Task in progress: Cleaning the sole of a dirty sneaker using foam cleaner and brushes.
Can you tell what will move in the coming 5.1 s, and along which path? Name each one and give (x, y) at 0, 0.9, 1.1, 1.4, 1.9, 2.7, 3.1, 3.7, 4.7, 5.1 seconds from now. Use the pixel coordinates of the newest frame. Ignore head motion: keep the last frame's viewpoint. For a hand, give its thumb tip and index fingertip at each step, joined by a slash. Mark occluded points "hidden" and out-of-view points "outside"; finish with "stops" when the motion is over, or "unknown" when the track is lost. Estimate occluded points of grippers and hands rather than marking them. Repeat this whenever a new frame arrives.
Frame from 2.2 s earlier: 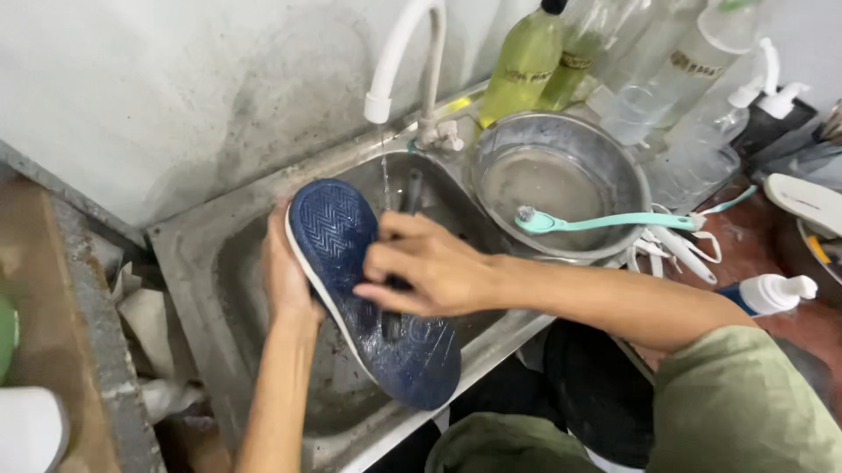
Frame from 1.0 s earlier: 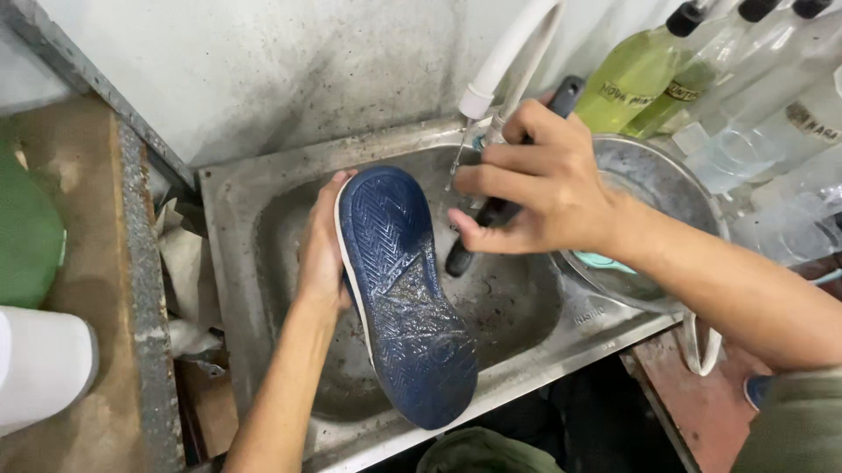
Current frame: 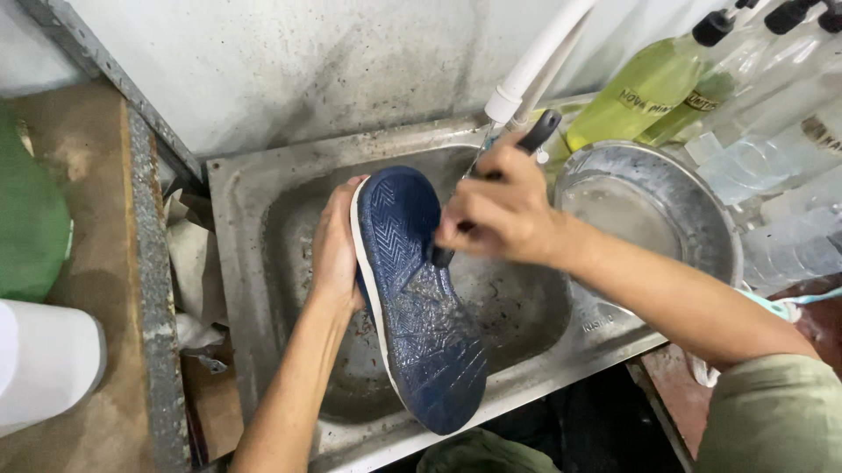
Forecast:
navy sneaker with blue sole: (414, 298) (418, 297) (418, 294) (414, 294) (413, 298) (414, 290) (414, 295) (418, 257) (462, 186) (458, 180)
black scrub brush: (495, 189) (505, 216) (493, 221) (487, 229) (480, 234) (502, 199) (491, 213) (534, 212) (531, 232) (532, 232)
left hand: (352, 186)/(369, 191) (353, 195)/(353, 198) (351, 195)/(352, 197) (350, 195)/(354, 199) (349, 198)/(349, 203) (346, 204)/(343, 199) (349, 204)/(347, 199) (341, 184)/(353, 175) (406, 92)/(413, 89) (403, 87)/(408, 85)
right hand: (441, 221)/(458, 227) (468, 219)/(488, 234) (455, 223)/(478, 235) (451, 228)/(473, 242) (442, 236)/(466, 253) (466, 200)/(487, 212) (454, 216)/(474, 229) (544, 181)/(535, 194) (547, 203)/(530, 208) (549, 203)/(532, 207)

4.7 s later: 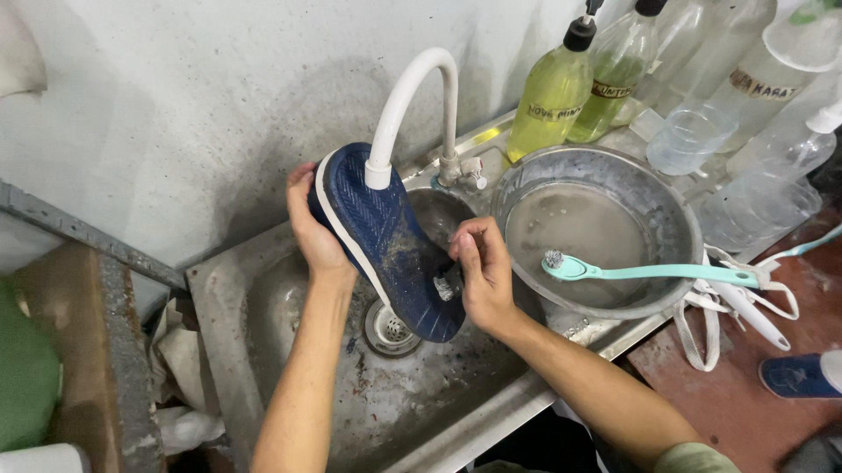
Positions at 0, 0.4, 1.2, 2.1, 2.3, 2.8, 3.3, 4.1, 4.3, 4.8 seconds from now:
navy sneaker with blue sole: (388, 244) (389, 238) (392, 217) (371, 210) (369, 210) (329, 283) (367, 350) (356, 349) stops
black scrub brush: (463, 269) (463, 269) (465, 269) (462, 270) (462, 270) (466, 271) (464, 274) (462, 280) (461, 279) (476, 225)
left hand: (311, 182)/(318, 177) (312, 176)/(318, 171) (314, 157)/(320, 151) (279, 152)/(284, 149) (277, 151)/(282, 146) (248, 201)/(261, 190) (282, 237)/(331, 241) (290, 238)/(324, 245) stops
right hand: (469, 239)/(457, 247) (470, 240)/(458, 246) (473, 239)/(460, 243) (468, 243)/(458, 248) (469, 243)/(460, 248) (467, 242)/(458, 247) (471, 241)/(461, 249) (470, 242)/(459, 253) (469, 243)/(460, 253) (461, 218)/(461, 221)

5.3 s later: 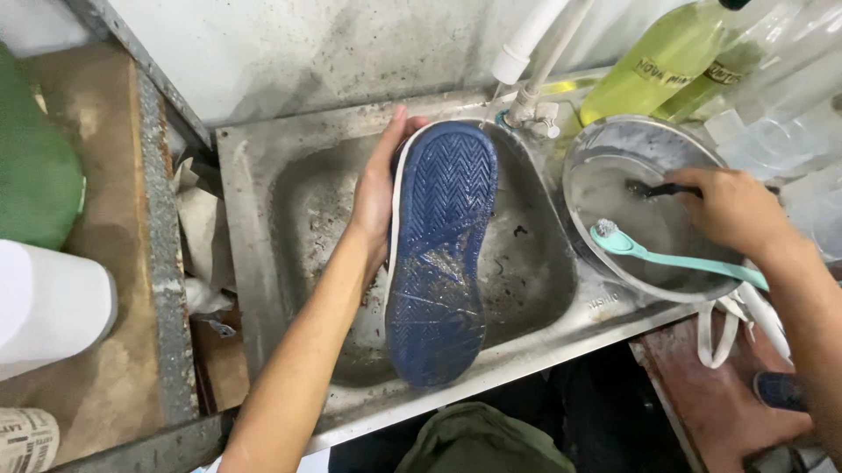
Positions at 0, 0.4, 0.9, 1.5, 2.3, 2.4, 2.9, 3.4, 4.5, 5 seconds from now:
black scrub brush: (691, 191) (729, 130) (608, 154) (572, 196) (583, 147) (541, 206) (588, 135) (541, 185) (688, 124) (494, 238)
left hand: (407, 119)/(435, 133) (417, 120)/(441, 131) (417, 127)/(451, 143) (421, 123)/(438, 136) (420, 129)/(437, 145) (417, 125)/(435, 144) (424, 126)/(440, 145) (410, 121)/(431, 142) (414, 125)/(432, 142) (399, 124)/(428, 145)
right hand: (689, 204)/(666, 187) (686, 142)/(696, 116) (560, 162)/(552, 170) (531, 178)/(534, 176) (518, 169)/(524, 170) (482, 229)/(482, 240) (537, 152)/(543, 160) (498, 200)/(497, 209) (628, 152)/(633, 126) (436, 290)/(457, 281)

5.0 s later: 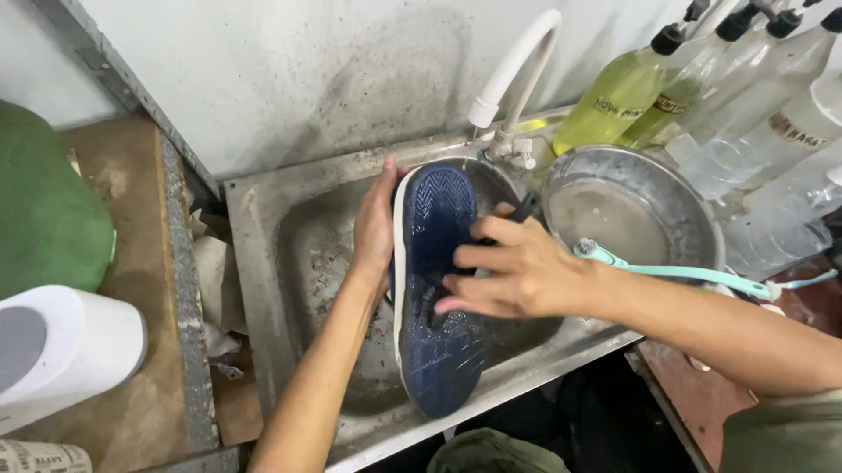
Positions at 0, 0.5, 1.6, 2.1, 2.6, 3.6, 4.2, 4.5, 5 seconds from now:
navy sneaker with blue sole: (437, 289) (442, 295) (440, 290) (441, 285) (441, 289) (442, 288) (427, 221) (437, 193) (457, 163)
black scrub brush: (484, 259) (506, 190) (514, 207) (493, 243) (505, 186) (504, 202) (703, 155) (708, 162) (733, 160)
left hand: (393, 167)/(419, 184) (409, 175)/(430, 189) (401, 174)/(405, 193) (404, 173)/(405, 189) (403, 177)/(400, 188) (402, 177)/(401, 187) (368, 127)/(378, 147) (364, 107)/(374, 126) (381, 82)/(385, 105)
right hand: (436, 310)/(454, 300) (453, 237)/(469, 226) (463, 251)/(473, 243) (448, 295)/(458, 283) (450, 235)/(465, 231) (446, 248)/(468, 246) (679, 140)/(679, 169) (675, 154)/(672, 174) (700, 155)/(692, 163)

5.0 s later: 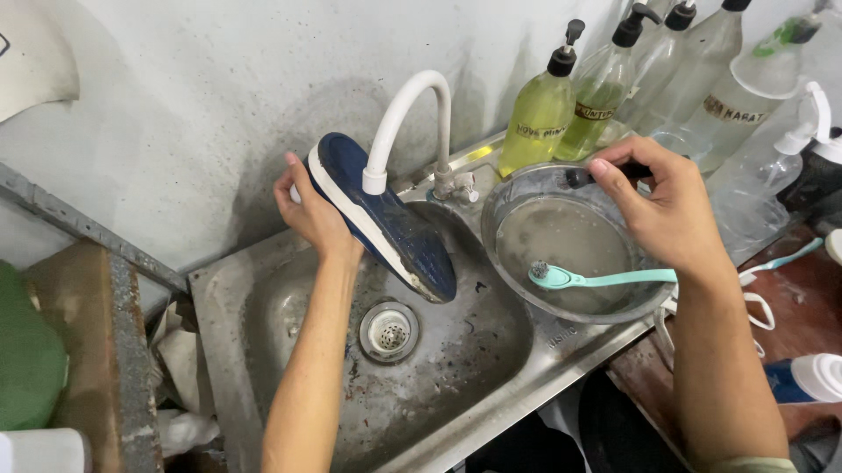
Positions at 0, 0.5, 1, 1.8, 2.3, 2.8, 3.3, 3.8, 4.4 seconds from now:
navy sneaker with blue sole: (383, 219) (385, 210) (357, 268) (371, 340) (384, 341) (383, 337) (381, 340) (388, 338) (391, 339)
black scrub brush: (629, 171) (633, 173) (598, 189) (573, 192) (445, 273) (435, 242) (422, 241) (423, 303) (413, 307)
left hand: (288, 167)/(302, 183) (291, 157)/(307, 176) (260, 197)/(307, 194) (312, 237)/(343, 252) (335, 239)/(361, 235) (337, 234)/(353, 239) (340, 236)/(354, 244) stops
right hand: (598, 171)/(595, 180) (601, 172)/(599, 179) (574, 208)/(566, 189) (561, 213)/(552, 197) (404, 330)/(446, 320) (408, 297)/(415, 286) (395, 285)/(408, 277) (399, 355)/(419, 343) (391, 365)/(417, 347)

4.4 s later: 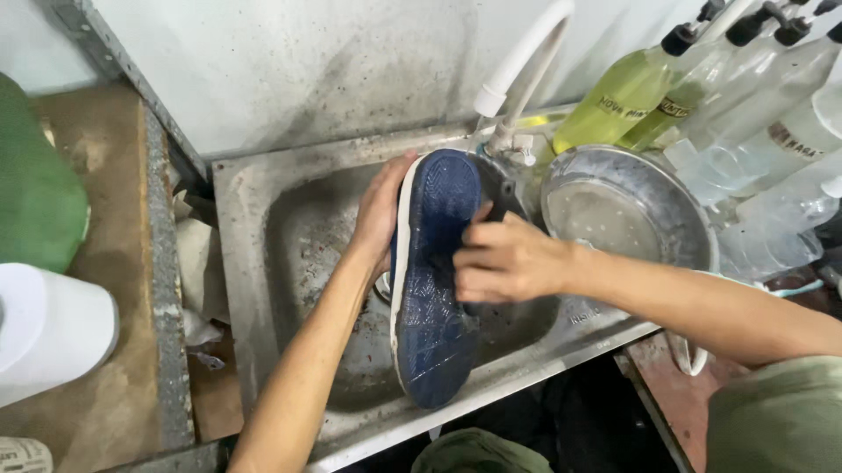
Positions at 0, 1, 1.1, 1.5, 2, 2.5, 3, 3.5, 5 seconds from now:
black scrub brush: (487, 247) (505, 174) (490, 246) (484, 233) (489, 248) (662, 197) (627, 161) (539, 284) (529, 305)
left hand: (414, 159)/(421, 165) (409, 161)/(417, 173) (403, 160)/(413, 174) (415, 163)/(425, 174) (396, 163)/(409, 161) (415, 163)/(429, 176) (412, 163)/(446, 172) (406, 164)/(419, 173) (400, 175)/(406, 183)
right hand: (455, 300)/(477, 289) (455, 214)/(477, 216) (450, 296)/(469, 294) (449, 285)/(465, 278) (450, 305)/(467, 306) (642, 201)/(637, 197) (586, 182)/(590, 169) (535, 292)/(493, 257) (497, 307)/(514, 314)

